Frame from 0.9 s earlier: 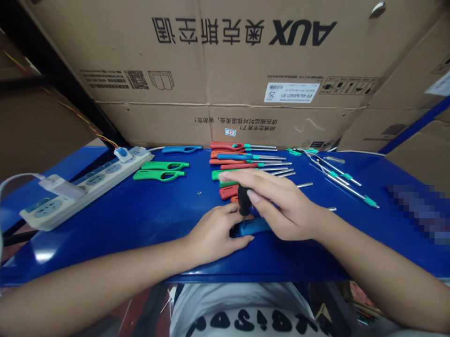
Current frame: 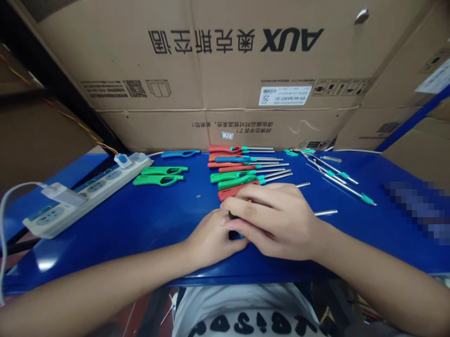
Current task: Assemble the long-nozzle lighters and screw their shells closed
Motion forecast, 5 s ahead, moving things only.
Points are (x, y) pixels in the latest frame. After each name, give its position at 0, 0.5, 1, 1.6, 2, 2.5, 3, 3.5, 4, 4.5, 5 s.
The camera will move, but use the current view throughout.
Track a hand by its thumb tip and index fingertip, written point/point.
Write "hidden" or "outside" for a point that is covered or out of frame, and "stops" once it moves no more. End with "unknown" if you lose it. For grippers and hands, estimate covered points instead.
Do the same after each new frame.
black and yellow screwdriver: (233, 215) (314, 149) (310, 165) (300, 171) (298, 172) (296, 170) (296, 171) (299, 172) stops
blue long-nozzle lighter: (261, 224) (265, 221) (245, 162) (245, 150) stops
red long-nozzle lighter: (261, 197) (261, 197) (261, 197) (257, 191) (249, 177) (245, 182) stops
green lighter shell half: (158, 178) (158, 178) (158, 178) (158, 178) (158, 178) (158, 178) (162, 180) (149, 189) (244, 220) (246, 209) (250, 205)
green lighter shell half: (158, 182) (158, 182) (158, 182) (158, 182) (158, 182) (158, 182) (163, 184) (149, 193) (246, 226) (246, 212) (250, 209)
left hand: (247, 234)/(255, 220) (229, 226)/(242, 218) (228, 169)/(226, 161) (248, 197)/(257, 183) (234, 181)/(246, 173) (180, 167)/(183, 165) (163, 185)/(167, 177) (162, 186)/(158, 189) (252, 221)/(258, 218) (238, 220)/(242, 206) (242, 212)/(245, 204)
right hand: (229, 222)/(221, 207) (305, 150)/(299, 144) (307, 168)/(303, 162) (299, 177)/(293, 169) (295, 178)/(292, 171) (288, 173)/(285, 161) (286, 171)/(280, 163) (283, 177)/(273, 171) (259, 229)/(260, 227) (264, 214)/(264, 208) (268, 214)/(270, 209)

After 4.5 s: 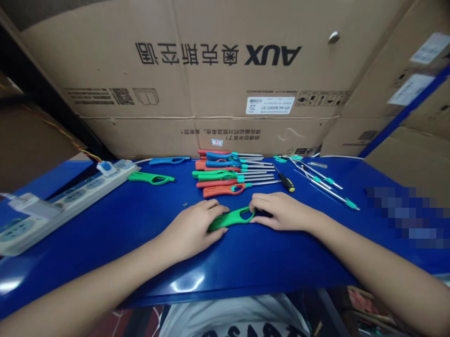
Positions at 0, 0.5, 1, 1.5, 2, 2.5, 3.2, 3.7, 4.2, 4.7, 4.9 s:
green lighter shell half: (233, 217) (238, 213) (241, 214) (243, 213) (241, 212) (245, 206) (246, 204) (241, 205) stops
green lighter shell half: (233, 221) (237, 217) (239, 218) (242, 217) (240, 216) (243, 215) (252, 225) (251, 225) (250, 225) (241, 224) (241, 224)
metal nozzle tube with wires and teal tip: (334, 194) (334, 194) (334, 194) (334, 194) (334, 194) (334, 194) (334, 194) (318, 179) (301, 163) (267, 201) (270, 198)
left hand: (226, 230)/(230, 214) (230, 221)/(233, 211) (231, 220)/(236, 210) (235, 221)/(237, 210) (234, 220)/(237, 210) (235, 220)/(236, 205) (237, 218)/(238, 209) (235, 233)/(245, 222) (234, 229)/(242, 220) (235, 223)/(232, 212) (232, 212)/(227, 200)
right hand: (252, 222)/(253, 216) (256, 222)/(258, 216) (258, 227)/(262, 221) (252, 226)/(255, 210) (245, 221)/(251, 207) (249, 212)/(253, 202) (260, 204)/(267, 205) (315, 187)/(314, 184) (295, 163)/(294, 163) (260, 206)/(260, 203) (262, 203)/(263, 197)

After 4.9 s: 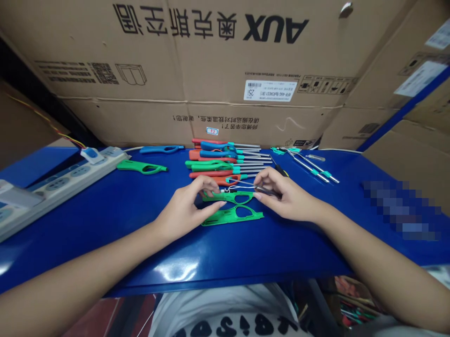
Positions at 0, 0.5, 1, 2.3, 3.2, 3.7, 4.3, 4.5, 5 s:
metal nozzle tube with wires and teal tip: (264, 190) (262, 193) (259, 224) (262, 212) stops
left hand: (224, 204)/(220, 191) (223, 206)/(227, 203) (226, 210)/(226, 208) (226, 215)/(232, 211) stops
right hand: (256, 196)/(257, 189) (254, 197)/(252, 193) (258, 227)/(252, 228) (261, 214)/(260, 211) (263, 213)/(263, 217) (264, 212)/(266, 216) (264, 212)/(271, 220) (269, 210)/(273, 220) (271, 211)/(274, 220)

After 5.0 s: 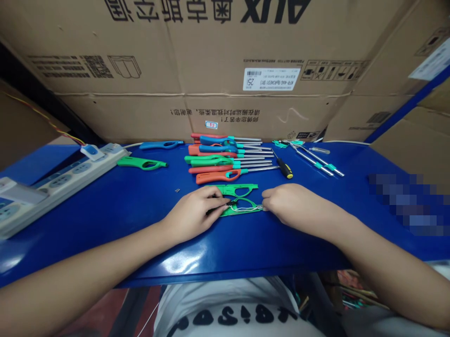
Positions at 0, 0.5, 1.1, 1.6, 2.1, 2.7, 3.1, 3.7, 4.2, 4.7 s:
metal nozzle tube with wires and teal tip: (262, 207) (261, 206) (249, 209) (293, 202) (296, 203) stops
left hand: (226, 207)/(233, 203) (226, 205)/(231, 206) (227, 207)/(231, 208) (228, 221)/(233, 208) (226, 218)/(231, 214) (225, 218)/(234, 200) (226, 218)/(235, 201) (227, 218)/(237, 204) (227, 218)/(237, 208) (228, 219)/(239, 208)
right hand: (272, 205)/(274, 215) (264, 206)/(272, 210) (247, 209)/(244, 203) (241, 205)/(243, 206) (243, 206)/(245, 210) (242, 207)/(246, 207) (241, 206)/(246, 207) (241, 207)/(248, 209) stops

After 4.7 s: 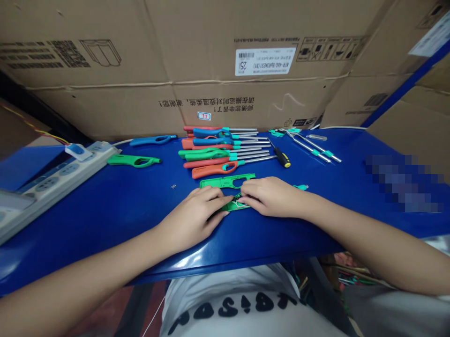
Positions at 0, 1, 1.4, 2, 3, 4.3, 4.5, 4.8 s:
metal nozzle tube with wires and teal tip: (295, 188) (299, 188) (299, 188) (300, 188) (255, 204) stops
right hand: (240, 200)/(248, 203) (243, 201)/(248, 202) (244, 201)/(249, 202) (245, 202)/(250, 203) (244, 212)/(248, 203) stops

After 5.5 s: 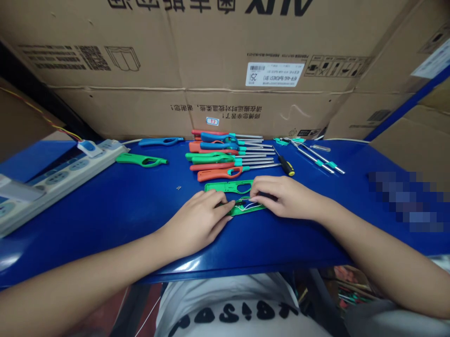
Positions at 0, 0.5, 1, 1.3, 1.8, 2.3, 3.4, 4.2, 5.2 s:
green lighter shell half: (238, 209) (239, 208) (238, 207) (237, 207) (238, 206) (238, 205) (241, 205) (233, 208) (229, 210)
metal nozzle tube with wires and teal tip: (257, 204) (278, 197) (272, 204) (283, 204) stops
small teal plastic trigger: hidden hidden hidden hidden (299, 140) (298, 134) (279, 194) (243, 201) (238, 205)
right hand: (254, 199)/(254, 203) (273, 205)/(270, 199) (274, 205)/(279, 208) (272, 176)/(277, 181) (304, 141)/(302, 139) (299, 134)/(298, 139) (287, 190)/(280, 190) (255, 201)/(253, 207) (250, 206)/(251, 213)

